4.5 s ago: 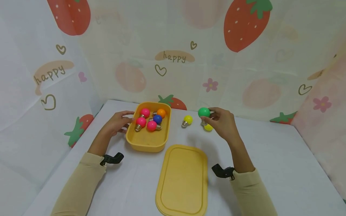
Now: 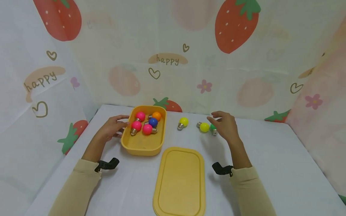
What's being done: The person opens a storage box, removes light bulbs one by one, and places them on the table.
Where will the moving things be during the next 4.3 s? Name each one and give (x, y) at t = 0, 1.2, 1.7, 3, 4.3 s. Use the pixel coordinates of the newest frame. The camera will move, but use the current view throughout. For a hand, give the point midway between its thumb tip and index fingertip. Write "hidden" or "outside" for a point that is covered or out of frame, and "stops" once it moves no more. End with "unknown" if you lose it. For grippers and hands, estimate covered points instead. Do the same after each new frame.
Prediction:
right hand: (205, 116) (170, 123) (155, 124) (145, 127) (147, 123)

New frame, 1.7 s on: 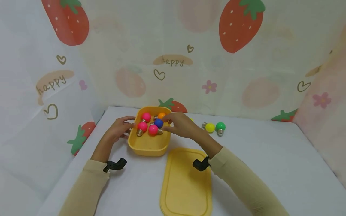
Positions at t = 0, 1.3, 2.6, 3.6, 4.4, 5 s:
pink light bulb: (155, 130) (152, 130) (155, 125) (179, 125) (200, 122) (215, 119)
right hand: (161, 125) (150, 128) (153, 124) (176, 123) (196, 119) (211, 116)

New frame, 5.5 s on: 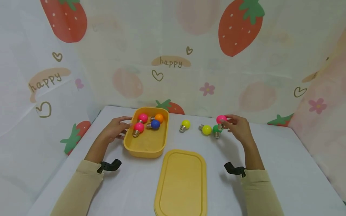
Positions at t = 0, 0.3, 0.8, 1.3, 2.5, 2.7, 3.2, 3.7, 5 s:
pink light bulb: (221, 121) (227, 122) (230, 127) (229, 130) (227, 131) stops
right hand: (217, 117) (223, 118) (226, 123) (224, 127) (223, 128) (225, 126) (224, 118) (210, 118) (165, 121)

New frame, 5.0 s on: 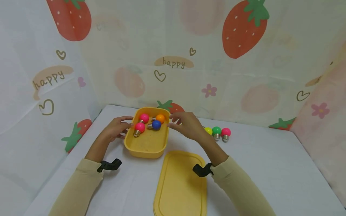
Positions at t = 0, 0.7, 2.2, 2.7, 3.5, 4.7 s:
pink light bulb: (139, 128) (139, 128) (139, 128) (141, 128) (154, 127) (183, 130)
right hand: (167, 121) (145, 125) (140, 126) (141, 125) (153, 124) (180, 126)

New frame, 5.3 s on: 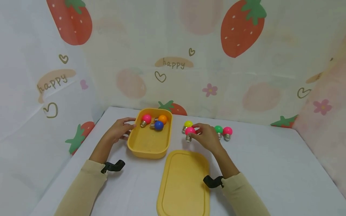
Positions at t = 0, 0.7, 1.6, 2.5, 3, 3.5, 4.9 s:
pink light bulb: (190, 133) (190, 139) (187, 143) stops
right hand: (187, 129) (187, 135) (190, 131) (177, 129) (162, 126) (154, 123) (152, 127)

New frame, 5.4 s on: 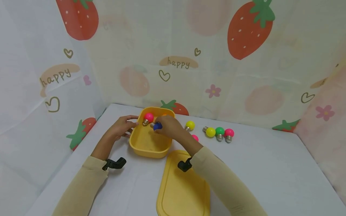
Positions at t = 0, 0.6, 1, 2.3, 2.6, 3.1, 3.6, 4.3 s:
blue light bulb: (157, 127) (162, 127) (169, 127) (204, 137) (207, 138) (209, 143) (207, 146) (205, 147)
right hand: (154, 127) (157, 126) (164, 127) (198, 135) (201, 136) (203, 140) (202, 142) (200, 142)

